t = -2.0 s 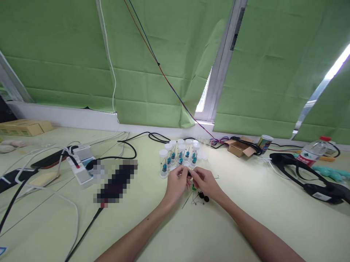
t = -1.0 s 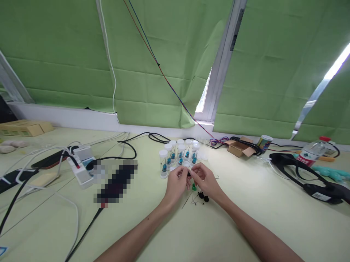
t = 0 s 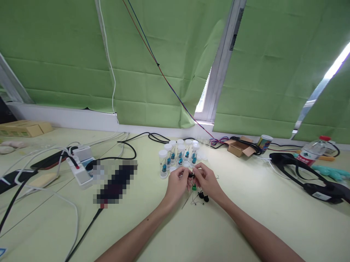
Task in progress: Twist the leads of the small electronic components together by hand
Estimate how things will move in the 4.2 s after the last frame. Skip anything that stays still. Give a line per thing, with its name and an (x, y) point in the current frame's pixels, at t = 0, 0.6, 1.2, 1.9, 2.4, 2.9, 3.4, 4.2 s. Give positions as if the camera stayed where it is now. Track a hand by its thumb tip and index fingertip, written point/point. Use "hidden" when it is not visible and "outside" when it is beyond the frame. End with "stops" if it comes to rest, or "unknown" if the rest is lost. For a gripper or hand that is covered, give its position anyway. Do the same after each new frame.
right hand: (194, 168)/(194, 174) (191, 173)/(191, 176) (193, 169)/(198, 183) (190, 173)/(191, 176) (191, 172)/(195, 183) (193, 169)/(196, 183) (190, 174)/(190, 174) (192, 171)/(195, 184)

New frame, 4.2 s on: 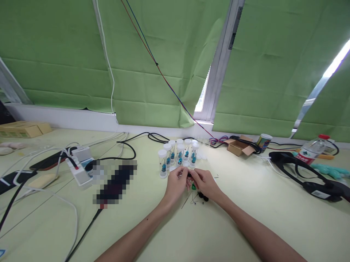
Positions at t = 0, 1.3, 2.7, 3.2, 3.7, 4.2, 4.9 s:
black electronic components with wire leads: (189, 173) hidden (192, 168) (192, 170) (191, 173) (193, 175) (197, 174)
left hand: (190, 167)/(191, 175) (191, 169)/(191, 174) (189, 165)/(189, 173) (191, 166)/(190, 170) (192, 169)/(192, 171) (194, 173)/(198, 176) (192, 173)/(196, 170)
right hand: (191, 170)/(195, 183) (191, 171)/(195, 180) (195, 167)/(197, 176) (195, 166)/(195, 178) (202, 161)/(199, 165) (201, 162)/(198, 165) (202, 161)/(201, 167)

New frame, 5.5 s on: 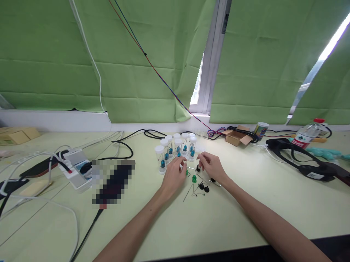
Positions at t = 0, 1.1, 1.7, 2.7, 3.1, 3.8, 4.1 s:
left hand: (186, 164)/(189, 162) (188, 169)/(188, 170) (185, 166)/(188, 166) (181, 164)/(185, 164) (181, 165)/(185, 164) (182, 169)/(185, 166) (187, 168)/(189, 164)
right hand: (199, 155)/(199, 162) (197, 159)/(199, 165) (198, 157)/(196, 162) (196, 160)/(197, 165) (195, 161)/(198, 167) (196, 159)/(200, 168) (198, 156)/(200, 165)

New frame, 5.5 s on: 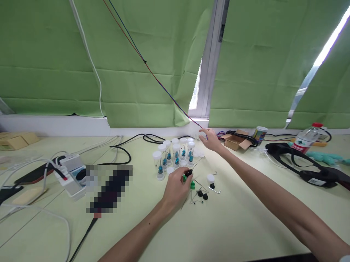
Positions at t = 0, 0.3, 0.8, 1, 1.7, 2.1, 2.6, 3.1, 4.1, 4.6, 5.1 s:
black electronic components with wire leads: (189, 172) (188, 172) (188, 172) (186, 171) (186, 169) (195, 178) (198, 181) (192, 174) (198, 169) (205, 160) (201, 165)
left hand: (191, 174)/(191, 173) (191, 175)/(191, 173) (190, 175)/(190, 172) (189, 173)/(188, 171) (188, 170)/(187, 169) (198, 181)/(198, 179) (199, 184)/(202, 181) (192, 176)/(192, 175) (188, 173)/(193, 169) (191, 176)/(194, 159) (195, 180)/(194, 167)
right hand: (200, 136)/(199, 132) (192, 132)/(191, 128) (191, 131)/(191, 129) (196, 119)/(194, 115) (199, 157)/(197, 152) (199, 164)/(198, 159) (198, 166)/(198, 160) (203, 165)/(196, 169) (205, 157)/(205, 167) (215, 150)/(216, 156) (209, 152)/(210, 160)

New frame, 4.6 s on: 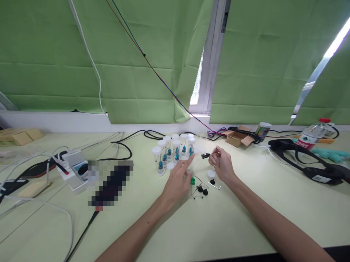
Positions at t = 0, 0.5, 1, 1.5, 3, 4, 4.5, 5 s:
black electronic components with wire leads: (206, 156) (201, 161) (199, 165) (196, 168) (192, 171) (191, 171) (191, 172) (190, 173)
left hand: (190, 172)/(194, 155) (195, 175)/(194, 163) stops
right hand: (215, 146)/(217, 153) (209, 148)/(210, 156) (205, 151)/(207, 158) (202, 153)/(205, 160) (199, 157)/(202, 162) (202, 153)/(206, 161) stops

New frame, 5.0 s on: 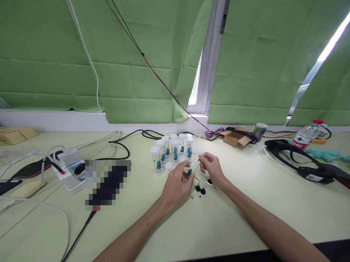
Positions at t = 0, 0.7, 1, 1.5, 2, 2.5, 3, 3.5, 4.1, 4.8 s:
black electronic components with wire leads: (188, 173) (185, 175) (185, 175) (187, 176) (186, 176) (186, 178) (186, 179) (181, 174) hidden hidden
clear plastic vial: (191, 170) (189, 171) (189, 171) (190, 172) (190, 172) (190, 174) (190, 175) (182, 169) (174, 167) (175, 168)
left hand: (192, 174)/(191, 164) (192, 174)/(191, 164) (192, 174)/(190, 163) (195, 174)/(192, 163) (195, 175)/(193, 164) (195, 176)/(195, 164) (195, 177)/(195, 166) (190, 168)/(186, 161) (184, 164)/(178, 161) (185, 166)/(179, 162)
right hand: (199, 155)/(203, 163) (196, 157)/(201, 165) (197, 156)/(202, 164) (199, 158)/(196, 160) (199, 160)/(195, 162) (199, 164)/(197, 163) (199, 166)/(199, 164) (200, 155)/(202, 162) (200, 167)/(208, 170) (196, 172)/(202, 171)

